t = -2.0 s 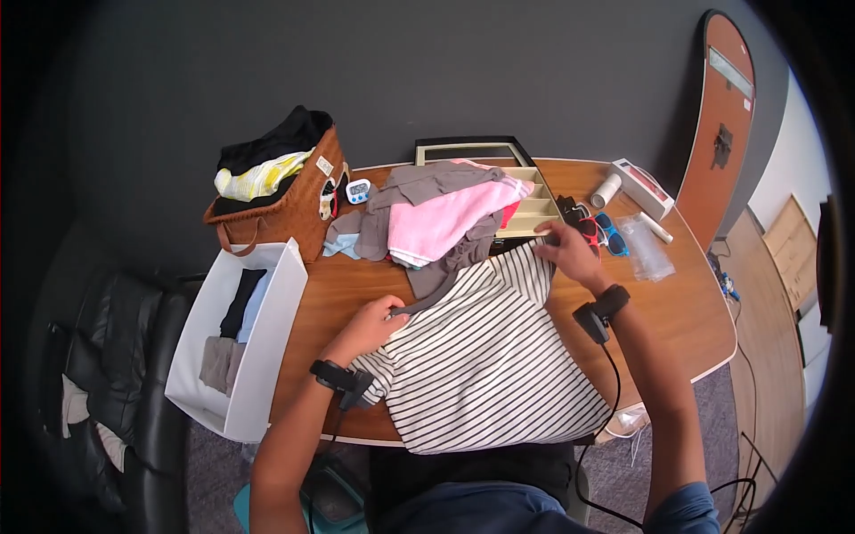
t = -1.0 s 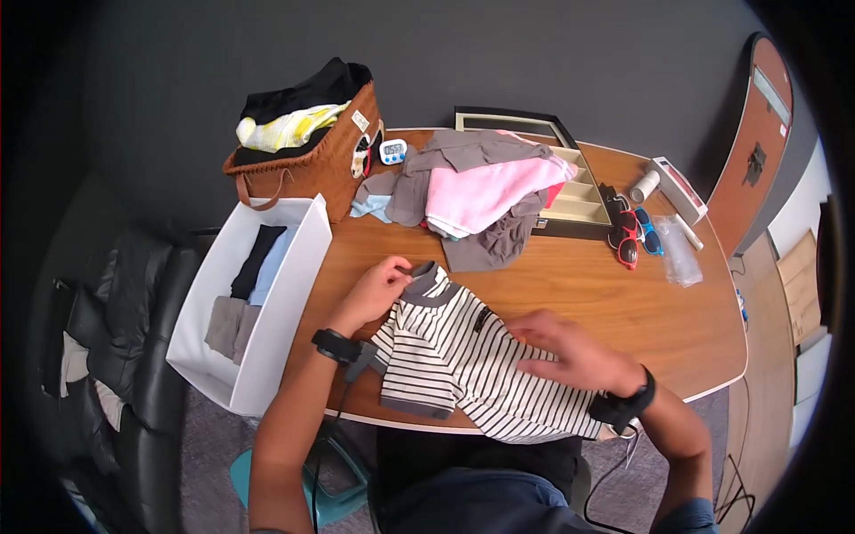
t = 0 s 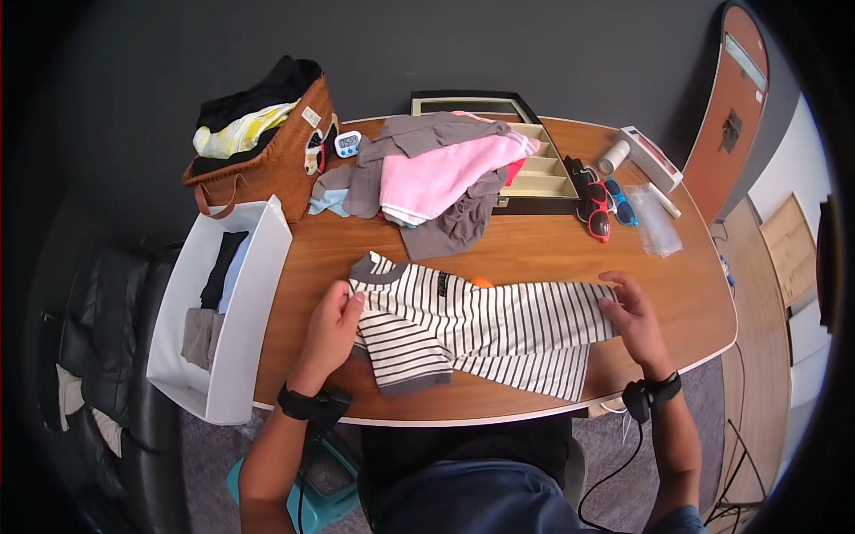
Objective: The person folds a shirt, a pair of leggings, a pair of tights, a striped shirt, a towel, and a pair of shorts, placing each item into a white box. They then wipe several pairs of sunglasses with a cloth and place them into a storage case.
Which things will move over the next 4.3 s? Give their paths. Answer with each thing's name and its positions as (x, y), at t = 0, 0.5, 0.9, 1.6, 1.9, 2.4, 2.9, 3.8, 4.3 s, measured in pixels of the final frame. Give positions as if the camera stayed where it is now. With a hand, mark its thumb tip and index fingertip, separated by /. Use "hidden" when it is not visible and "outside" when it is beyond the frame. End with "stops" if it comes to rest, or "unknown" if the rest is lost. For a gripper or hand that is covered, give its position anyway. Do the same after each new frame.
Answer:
black and white striped shirt: (478, 327) (466, 333) (462, 333) (460, 319) (459, 322) (471, 326) (476, 323) (492, 314) (462, 313)
left hand: (361, 297)/(360, 304) (357, 279)/(353, 283) (357, 283)/(354, 287) (362, 263)/(354, 253) (364, 288)/(354, 260) (383, 374)/(386, 345) (394, 383)/(390, 376) (395, 310)/(371, 277) (356, 275)/(349, 246)
right hand: (604, 304)/(601, 283) (568, 383)/(566, 373) (570, 366)/(566, 356) (572, 373)/(571, 347) (564, 373)/(563, 352) (571, 371)/(563, 353) (455, 399)/(443, 367) (464, 346)/(459, 320) (435, 368)/(421, 324)

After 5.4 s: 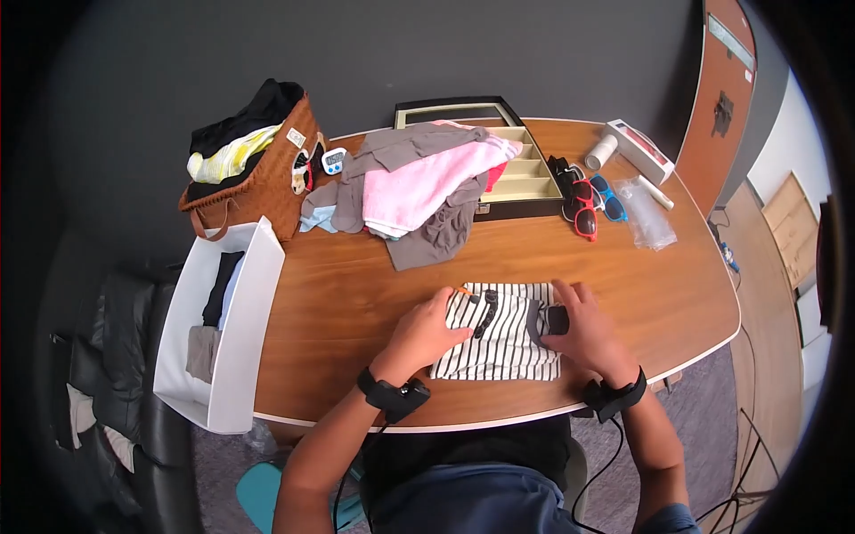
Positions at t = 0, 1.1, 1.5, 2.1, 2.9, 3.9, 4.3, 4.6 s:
black and white striped shirt: (498, 331) (310, 321) (187, 292) (233, 278) (222, 288) stops
sheer gray tights: (407, 144) (407, 144) (407, 144) (407, 144) (418, 144) (405, 236) (421, 250) (429, 258)
left hand: (466, 327)/(450, 296) (273, 308)/(281, 291) (171, 273)/(181, 263) (227, 280)/(225, 266) (421, 171)/(418, 145) (416, 258)/(421, 276) (427, 281)/(434, 275) (433, 316)/(438, 314)
right hand: (549, 339)/(561, 283) (363, 307)/(362, 272) (403, 325)/(399, 318) (407, 328)/(402, 322) (408, 329)/(397, 330) (420, 296)/(417, 268) (450, 288)/(453, 280) (461, 281)/(460, 284)

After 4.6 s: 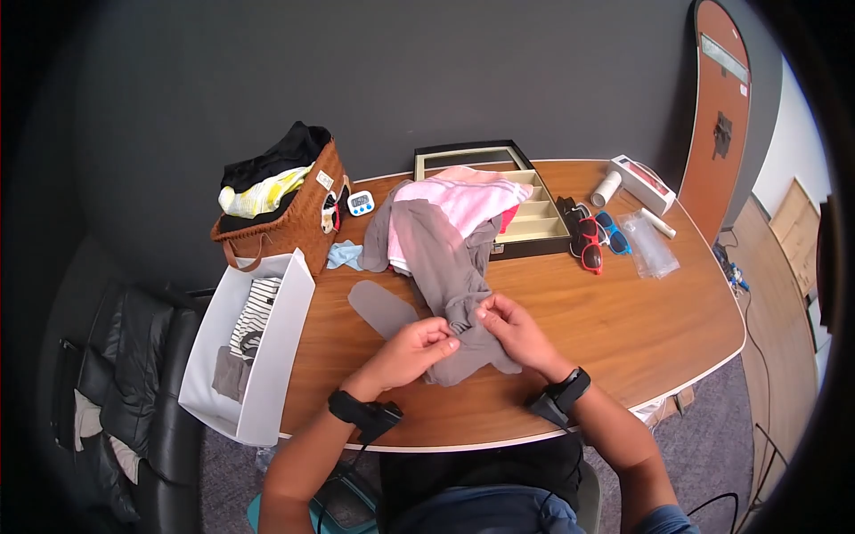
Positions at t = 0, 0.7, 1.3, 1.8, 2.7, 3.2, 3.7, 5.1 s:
sheer gray tights: (449, 294) (445, 291) (451, 298) (533, 328) (501, 372) (544, 376) (546, 375) (521, 372)
left hand: (455, 342)/(459, 340) (308, 267)/(315, 262) (518, 344)/(524, 304) (506, 366)/(505, 354) (296, 357)/(297, 358) (366, 388)/(365, 369) (366, 372)/(362, 371) (341, 374)/(335, 357)
right hand: (479, 312)/(478, 315) (559, 341)/(554, 328) (542, 319)/(531, 324) (647, 238)/(639, 218) (700, 317)/(693, 313) (691, 354)/(694, 340) (689, 362)/(689, 359) (676, 339)/(677, 333)

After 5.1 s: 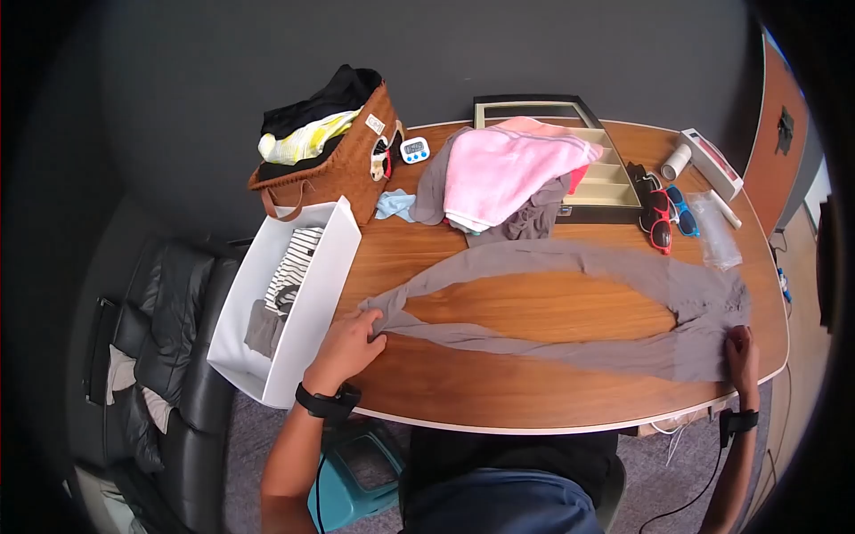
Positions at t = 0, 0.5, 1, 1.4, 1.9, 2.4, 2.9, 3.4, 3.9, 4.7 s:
sheer gray tights: (574, 352) (566, 354) (562, 351) (562, 355) (561, 364) (566, 364) (574, 361) (551, 361) (549, 365) (597, 358)
left hand: (381, 338)/(377, 318) (335, 285)/(335, 276) (370, 331)/(376, 324) (352, 310)/(355, 312) (379, 333)/(379, 320) (383, 368)/(379, 344) (363, 338)/(363, 333) (347, 358)/(356, 344) (361, 374)/(360, 366) (379, 376)/(379, 364)
right hand: (730, 343)/(732, 336) (740, 339)/(741, 333) (740, 338)/(741, 334) stops

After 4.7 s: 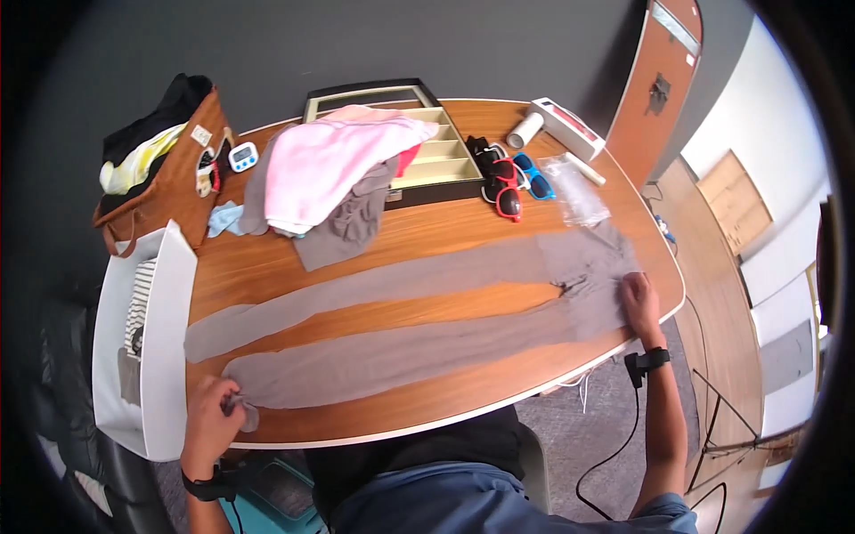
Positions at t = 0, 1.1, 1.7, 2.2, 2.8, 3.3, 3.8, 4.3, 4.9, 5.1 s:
sheer gray tights: (454, 343) (407, 362) (412, 361) (424, 358) (426, 360) (422, 367) (457, 355) (462, 351) (440, 348) (435, 357)
left hand: (238, 406)/(234, 393) (205, 373)/(200, 372) (181, 327)/(179, 307) (225, 390)/(219, 380) (212, 388)/(204, 382) (208, 353)/(204, 333) (186, 326)/(190, 335) (175, 322)/(181, 330) (162, 333)/(170, 328) (150, 368)/(159, 366)
right hand: (628, 284)/(629, 281) (635, 287)/(634, 281) (635, 286)/(636, 279) (638, 283)/(638, 276) (642, 282)/(642, 274) (638, 287)/(638, 287) (630, 232)/(638, 217) (638, 225)/(634, 224) (674, 255)/(667, 257) (689, 269)/(679, 272)

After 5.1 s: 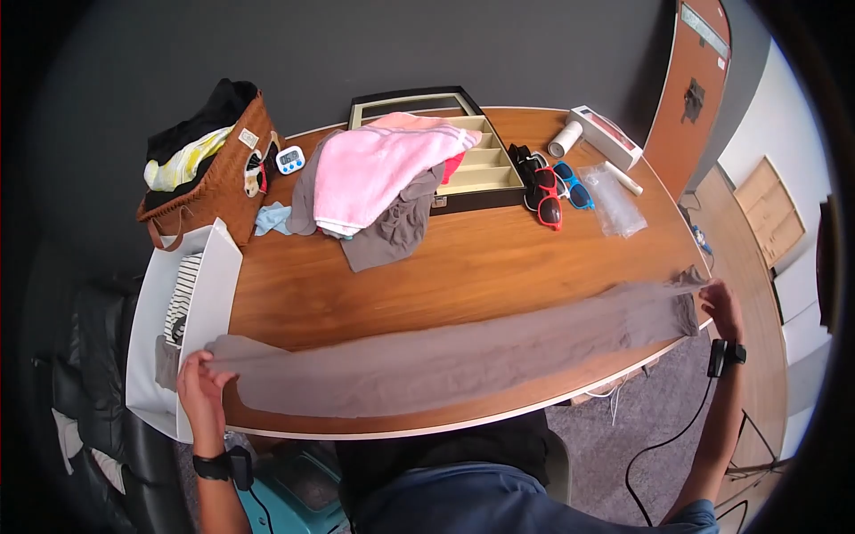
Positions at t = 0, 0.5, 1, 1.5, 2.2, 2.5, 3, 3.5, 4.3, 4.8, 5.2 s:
sheer gray tights: (474, 358) (493, 373) (502, 370) (453, 367) (502, 353) (505, 353) (520, 347) (516, 341) (516, 340) (420, 355) (393, 369)
left hand: (192, 356)/(201, 354) (220, 374)/(216, 373) (245, 385)/(244, 381) (238, 367)/(237, 363) (256, 382)/(253, 372) (328, 351)/(326, 348) (501, 345)/(494, 341) (486, 327)/(483, 322) (461, 373)/(461, 361) (419, 366)/(433, 337) (348, 361)/(364, 353)
right hand: (721, 281)/(712, 284) (712, 300)/(712, 297) (701, 298)/(705, 297) (700, 291)/(701, 285) (702, 285)/(708, 284) (632, 311)/(629, 306) (563, 352)/(566, 341) (567, 360)/(567, 342) (712, 285)/(710, 277) (459, 387)/(443, 299) (436, 360)/(418, 313)

